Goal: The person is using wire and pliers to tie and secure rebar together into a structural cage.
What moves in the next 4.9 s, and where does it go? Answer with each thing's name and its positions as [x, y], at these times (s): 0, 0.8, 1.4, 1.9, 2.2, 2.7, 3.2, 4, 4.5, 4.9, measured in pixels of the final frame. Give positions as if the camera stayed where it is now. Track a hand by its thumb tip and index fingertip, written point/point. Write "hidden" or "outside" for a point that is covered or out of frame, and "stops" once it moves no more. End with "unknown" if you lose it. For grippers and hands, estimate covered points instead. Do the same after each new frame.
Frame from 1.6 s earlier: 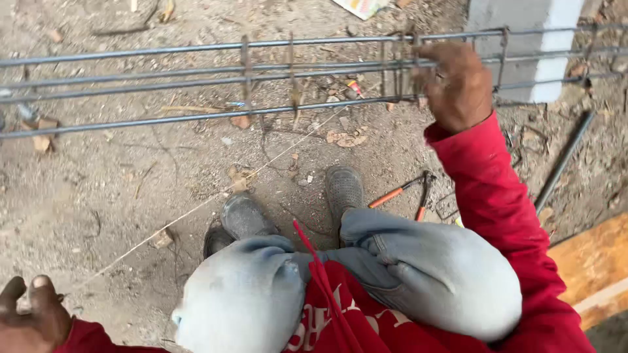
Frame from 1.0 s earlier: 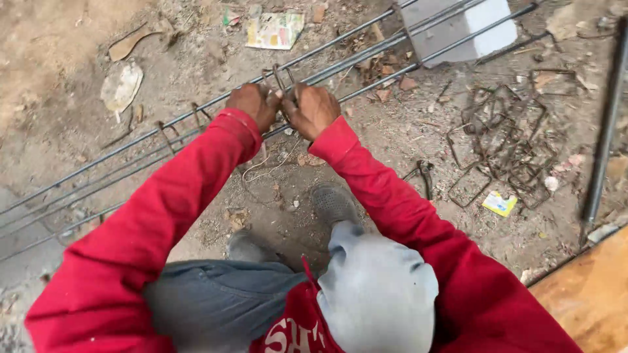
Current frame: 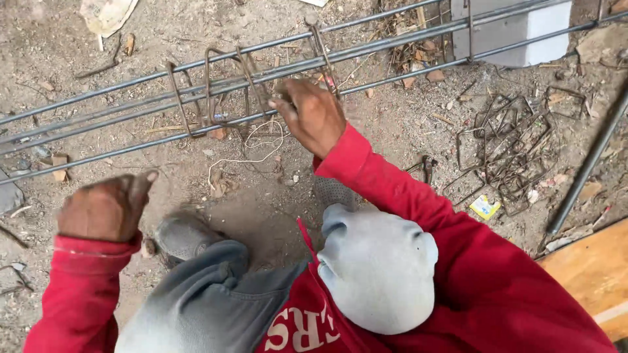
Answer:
rectangular rebar stirrup: [185, 101] [190, 110] [189, 132] [128, 172] [135, 158] [130, 161] [121, 152] [94, 207] [74, 247] [74, 247]
rectangular rebar stirrup: [224, 86] [224, 86] [224, 86] [275, 106] [251, 120] [227, 111] [246, 129] [111, 163] stops
rectangular rebar stirrup: [253, 84] [262, 95] [262, 117] [312, 119] stops
left hand: [149, 183]/[138, 199] [202, 125]/[195, 103] [181, 136]/[188, 121] [123, 170]/[96, 160] [111, 165]/[103, 159] [132, 164]/[119, 158] [125, 161]/[116, 154] [118, 244]/[115, 242] [227, 255]/[238, 246] [324, 274]/[312, 269]
right hand: [280, 95]/[288, 92] [277, 101]/[281, 106] [275, 118]/[282, 126] [264, 125]/[272, 114] [239, 152]/[245, 135] [236, 132]/[237, 127] [264, 133]/[271, 126] [311, 249]/[313, 246] [373, 249]/[371, 258] [463, 158]/[482, 156]

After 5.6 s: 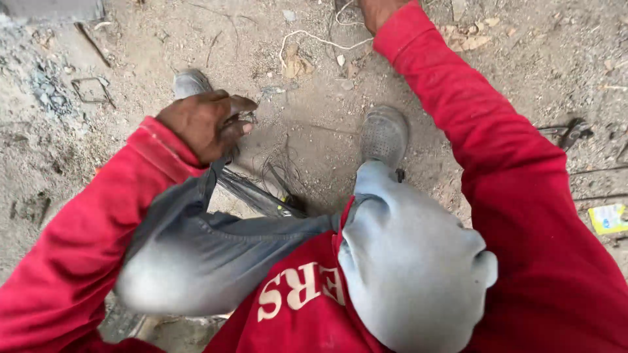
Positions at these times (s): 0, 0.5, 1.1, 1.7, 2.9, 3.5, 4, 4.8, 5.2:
thin tie wire: [245, 118] [306, 79] [315, 19] [285, 33] [322, 4] [340, 5] [359, 9] [416, 5] [402, 1]
left hand: [249, 127]/[252, 106] [302, 88]/[305, 76] [303, 49]/[311, 45] [301, 19]/[314, 9] [331, 17]/outside [331, 10]/[326, 0] outside [398, 9]/[401, 2] [387, 7]/outside
right hand: [357, 30]/[349, 23] [313, 81]/[317, 70] outside [265, 7]/outside [318, 0]/[328, 2] outside [378, 19]/[377, 9] outside outside

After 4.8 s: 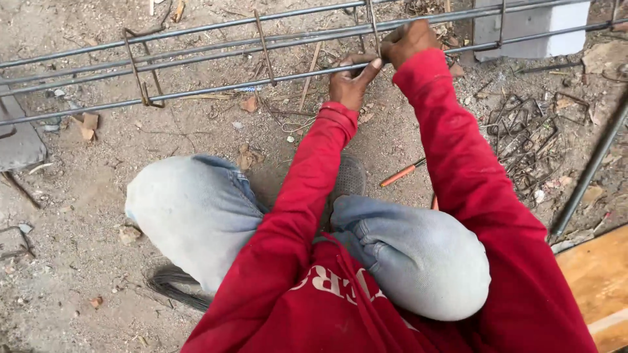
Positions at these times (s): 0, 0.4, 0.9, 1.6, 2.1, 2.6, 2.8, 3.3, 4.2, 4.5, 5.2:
orange-handled pliers: [414, 175] [414, 175] [414, 175] [414, 175] [414, 175] [414, 175] [414, 175] [414, 175] [403, 180] [412, 140] [385, 104]
rectangular rebar stirrup: [369, 27] [368, 23] [377, 20] [392, 22] [406, 24] [420, 25] [400, 16] outside [386, 29] stops
thin tie wire: [381, 63] [380, 59] [372, 58] [370, 72] [384, 60] [382, 50] [361, 52] [343, 39] [379, 79] [379, 77] [374, 76]
left hand: [378, 63]/[374, 61] [374, 62]/[369, 58] [369, 64]/[364, 64] [348, 82]/[359, 68] [384, 52]/[375, 46] unknown
right hand: [381, 47]/[393, 43] [386, 46]/[389, 41] [378, 49]/[381, 48] [385, 72]/[388, 74] [388, 69]/[390, 62] [381, 73]/[381, 62] [367, 75]/[370, 64] [383, 84]/[384, 77] [405, 183]/[391, 174] [403, 154]/[401, 145] [390, 127]/[398, 94]

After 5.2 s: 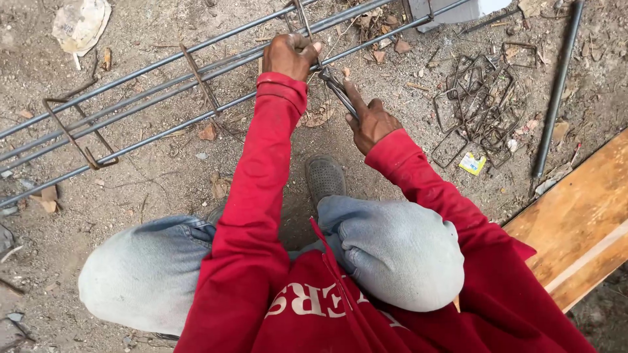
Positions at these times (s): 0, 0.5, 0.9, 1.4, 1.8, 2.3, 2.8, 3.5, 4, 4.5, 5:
orange-handled pliers: [339, 92] [350, 119] [371, 135] [363, 114] [357, 118] [354, 105] [336, 94] [373, 123] [364, 161] stops
thin tie wire: [318, 69] [311, 69] [317, 78] [303, 69] [309, 66] [313, 57] [307, 50] [306, 58] [305, 64] stops
long thin tie wire: hidden hidden hidden hidden hidden hidden hidden hidden hidden [356, 130] [316, 132]
left hand: [316, 48]/[311, 51] [305, 48]/[298, 50] [347, 119]/[390, 100] [342, 98]/[366, 80] [359, 125]/[365, 117] [367, 120]/[377, 108] [376, 138]/[379, 105] [370, 136]/[388, 113] [373, 137]/[373, 116] [351, 125]/[353, 105] [265, 130]/[271, 117]
right hand: [348, 116]/[348, 81] [351, 105]/[332, 130] [351, 109]/[341, 146] [352, 153]/[362, 139] [367, 146]/[361, 151] [357, 149]/[358, 151] [360, 149]/[355, 152] [376, 158]/[369, 159] unknown

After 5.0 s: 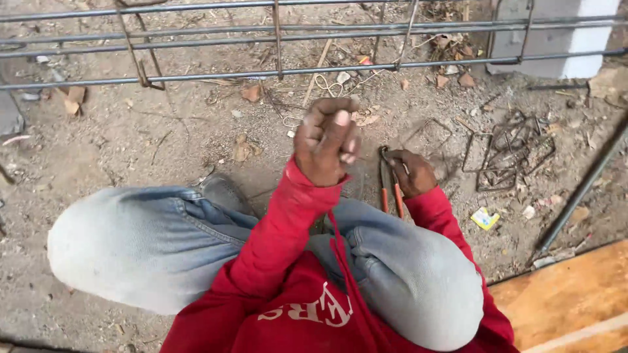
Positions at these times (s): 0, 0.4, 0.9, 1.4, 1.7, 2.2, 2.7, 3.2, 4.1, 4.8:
long thin tie wire: [368, 137] [305, 148] [336, 124] [319, 122] [285, 119] [382, 124] [383, 121] [390, 93] hidden [404, 78]
rusty rectangular stirrup: [430, 147] [402, 175] [481, 163] [418, 166] [411, 158] [392, 155] [390, 142] [391, 147] [391, 173] [395, 153]
bunch of rusty stirrups: [432, 142] [435, 138] [441, 133] stops
left hand: [340, 120]/[348, 110] [185, 92]/[190, 81] [96, 68]/[118, 82] [29, 85]/[50, 100] unknown
right hand: [391, 168]/[391, 158] [403, 177]/[406, 179] [470, 161]/[484, 159] [424, 165]/[421, 160] [416, 152]/[410, 152] [408, 152]/[406, 151] [388, 136]/[393, 123] [396, 130]/[399, 124] [388, 178]/[393, 161] [414, 132]/[413, 128]

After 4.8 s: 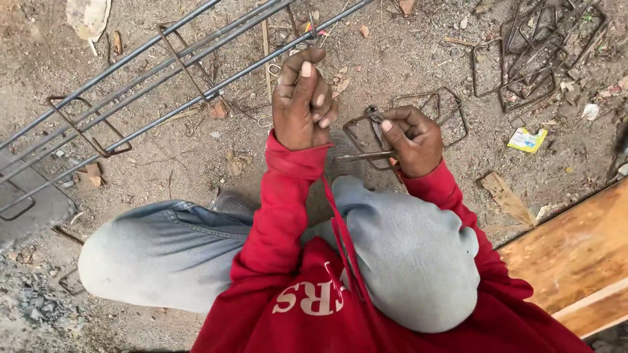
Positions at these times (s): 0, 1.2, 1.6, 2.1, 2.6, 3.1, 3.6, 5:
rectangular rebar stirrup: [302, 20] [302, 20] [302, 20] outside [286, 3] [283, 5] [291, 23] [300, 44]
long thin tie wire: [348, 74] [238, 70] outside outside outside [261, 1] [270, 5] [267, 22]
rusty rectangular stirrup: [368, 155] hidden [470, 110] stops
left hand: [309, 72]/[320, 57] [222, 85]/[192, 34] [186, 38]/[189, 19] [256, 32]/[255, 19] [235, 23]/[232, 7] [249, 28]/[241, 10] [274, 32]/[260, 13] [262, 24]/[253, 26]
right hand: [388, 124]/[388, 119] [254, 51]/[251, 43] outside outside outside outside [289, 2]/outside [297, 15]/[273, 32]

